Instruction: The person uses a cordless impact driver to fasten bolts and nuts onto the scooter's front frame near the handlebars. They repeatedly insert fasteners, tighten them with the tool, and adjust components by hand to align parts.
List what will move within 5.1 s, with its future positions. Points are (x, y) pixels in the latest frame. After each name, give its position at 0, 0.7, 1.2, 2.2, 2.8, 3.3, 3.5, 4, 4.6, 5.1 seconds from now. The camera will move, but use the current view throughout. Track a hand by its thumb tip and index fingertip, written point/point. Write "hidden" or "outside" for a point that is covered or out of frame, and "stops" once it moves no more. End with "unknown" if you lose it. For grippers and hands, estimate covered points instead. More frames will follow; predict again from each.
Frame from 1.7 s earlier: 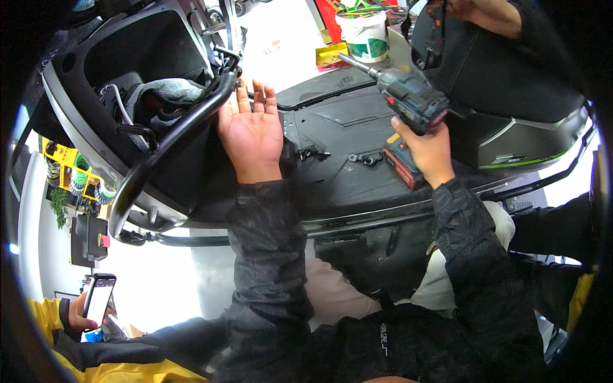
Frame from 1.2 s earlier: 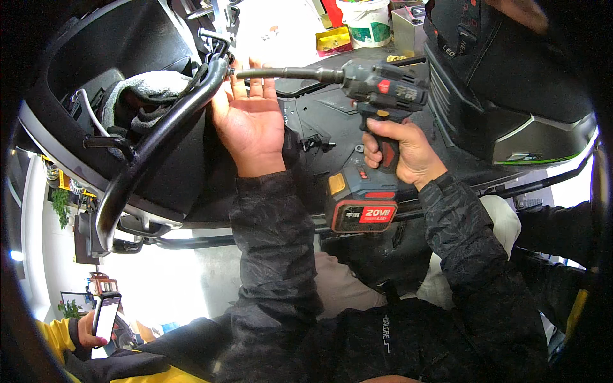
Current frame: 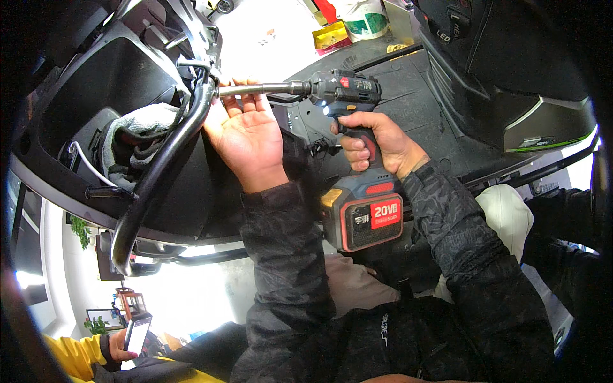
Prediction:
cordless impact driver: (354, 129) (357, 126) (354, 127) (358, 127) (360, 129) (365, 128) (373, 131) (386, 133) (380, 112) (379, 100)
left hand: (202, 107)/(213, 86) (199, 106)/(213, 82) (203, 105)/(218, 83) (227, 93)/(229, 80) (223, 93)/(225, 79) (217, 98)/(236, 78) (218, 98)/(237, 79) (238, 97)/(250, 84) (344, 177)/(345, 166) (193, 124)/(189, 111)
right hand: (345, 120)/(337, 130) (345, 119)/(336, 129) (350, 107)/(335, 127) (353, 104)/(336, 127) (347, 103)/(334, 130) (356, 105)/(338, 128) (363, 107)/(342, 128) (373, 117)/(352, 123) (366, 99)/(340, 92) (352, 98)/(335, 96)

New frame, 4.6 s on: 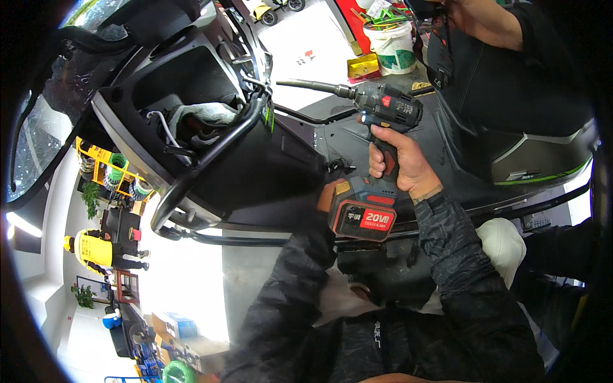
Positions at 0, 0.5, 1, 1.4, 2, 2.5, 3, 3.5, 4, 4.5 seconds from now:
cordless impact driver: (383, 139) (380, 132) (380, 117) (380, 120) (379, 120) (379, 118) (379, 118) (388, 116) (404, 103) (403, 104)
left hand: (354, 194)/(356, 186) (260, 123)/(255, 114) (241, 74)/(228, 84) (245, 90)/(244, 89) (246, 86)/(250, 88) (244, 86)/(242, 85) (253, 68)/(241, 80) (268, 115)/(278, 106) (267, 101)/(275, 93) (267, 107)/(276, 100)
right hand: (377, 129)/(359, 121) (366, 127)/(354, 124) (368, 108)/(358, 118) (367, 111)/(359, 120) (366, 110)/(359, 119) (366, 110)/(359, 120) (365, 112)/(358, 121) (379, 101)/(367, 111) (400, 83)/(382, 98) (403, 88)/(383, 101)

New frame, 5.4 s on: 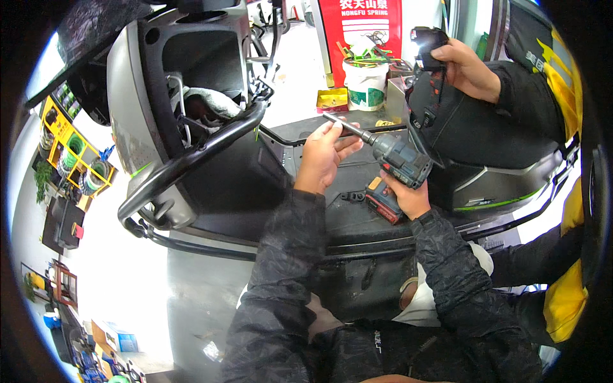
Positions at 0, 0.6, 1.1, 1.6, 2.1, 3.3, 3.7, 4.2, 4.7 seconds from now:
cordless impact driver: (397, 172) (384, 166) (380, 165) (390, 169) (408, 170) (389, 144) (370, 142) (387, 139) (380, 147)
left hand: (337, 123)/(347, 122) (344, 220)/(337, 207) (321, 280)/(317, 266) (312, 286)/(308, 273) (327, 225)/(322, 214) (311, 203)/(305, 197) (304, 209)/(301, 204) (311, 207)/(306, 203) (312, 205)/(309, 202)
right hand: (382, 174)/(386, 163) (374, 177)/(377, 166) (372, 177)/(377, 166) (382, 176)/(387, 171) (395, 180)/(401, 174) (389, 170)/(402, 157) (378, 163)/(386, 152) (387, 157)/(396, 151) (384, 154)/(391, 154)

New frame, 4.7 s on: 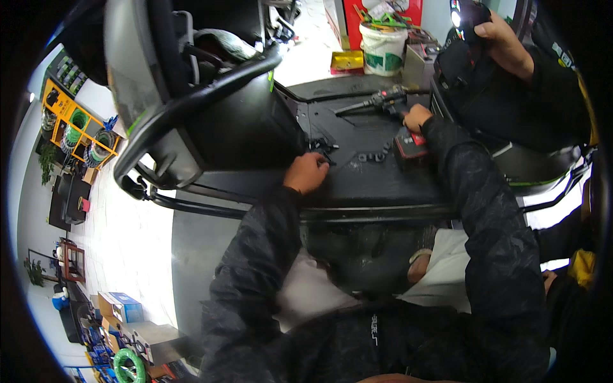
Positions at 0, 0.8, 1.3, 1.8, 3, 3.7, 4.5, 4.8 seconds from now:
black metal clamp bracket: (372, 157) (372, 157) (372, 157) (372, 157) (385, 172) (383, 172) (402, 179) (402, 179)
short black bolt: (386, 147) (386, 147) (386, 147) (386, 147) (396, 160) (403, 163) (411, 167) (408, 168)
left hand: (326, 164)/(323, 162) (316, 163)/(318, 160) (312, 146)/(320, 137) (310, 147)/(316, 138) (384, 167)/(386, 157) (394, 176)/(388, 167) (407, 186)/(408, 180) (408, 189)/(408, 180)
right hand: (403, 118)/(410, 119) (385, 243)/(379, 228) (387, 247)/(382, 232) (390, 247)/(385, 232) (400, 177)/(405, 145) (397, 169)/(396, 164) (411, 175)/(408, 161) (410, 177)/(404, 166)

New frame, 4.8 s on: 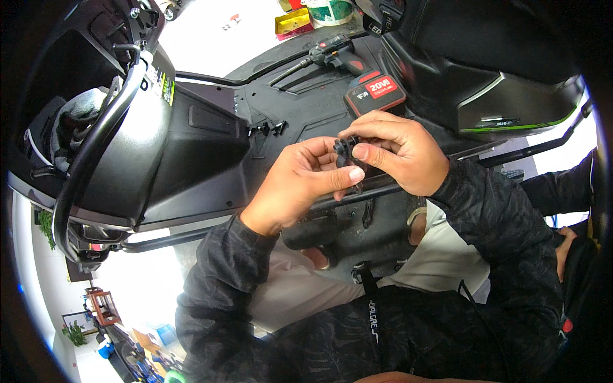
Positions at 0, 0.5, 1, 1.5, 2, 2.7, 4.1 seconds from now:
black metal clamp bracket: (348, 158) (348, 150) (350, 158) (354, 152) (350, 151) (356, 158) (345, 200)
left hand: (356, 172)/(359, 156) (358, 168)/(365, 157) (346, 149)/(354, 144) (357, 161)/(362, 146) (357, 166)/(357, 147) (358, 173)/(354, 150) (340, 229)/(338, 182)
right hand: (357, 154)/(348, 139) (359, 142)/(352, 136) (358, 143)/(349, 136) (360, 129)/(355, 131) (360, 138)/(351, 128) (360, 136)/(345, 117) (274, 169)/(272, 155)

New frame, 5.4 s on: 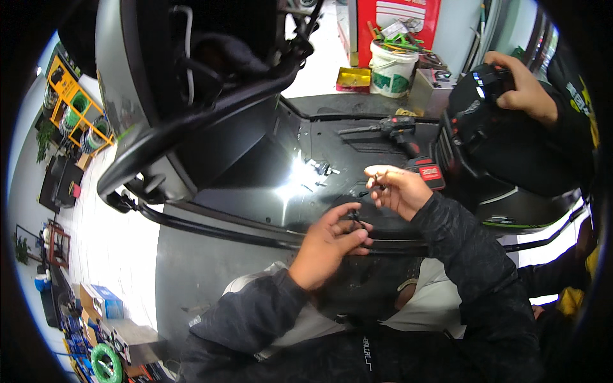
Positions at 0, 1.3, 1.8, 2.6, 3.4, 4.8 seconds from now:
black metal clamp bracket: (356, 218) (290, 58) (280, 63) (272, 68) (287, 62) (288, 69)
black metal clamp half: (375, 184) (398, 186) (389, 194) (392, 102) hidden hidden
left hand: (364, 233)/(359, 207) (303, 61)/(301, 55) (301, 61)/(295, 52) (297, 61)/(291, 51) (297, 59)/(300, 54) (305, 59)/(297, 56)
right hand: (381, 177)/(368, 173) (398, 179)/(389, 192) (388, 191)/(382, 200) (374, 99)/(372, 94) (304, 56)/(300, 45) (340, 62)/(335, 50)

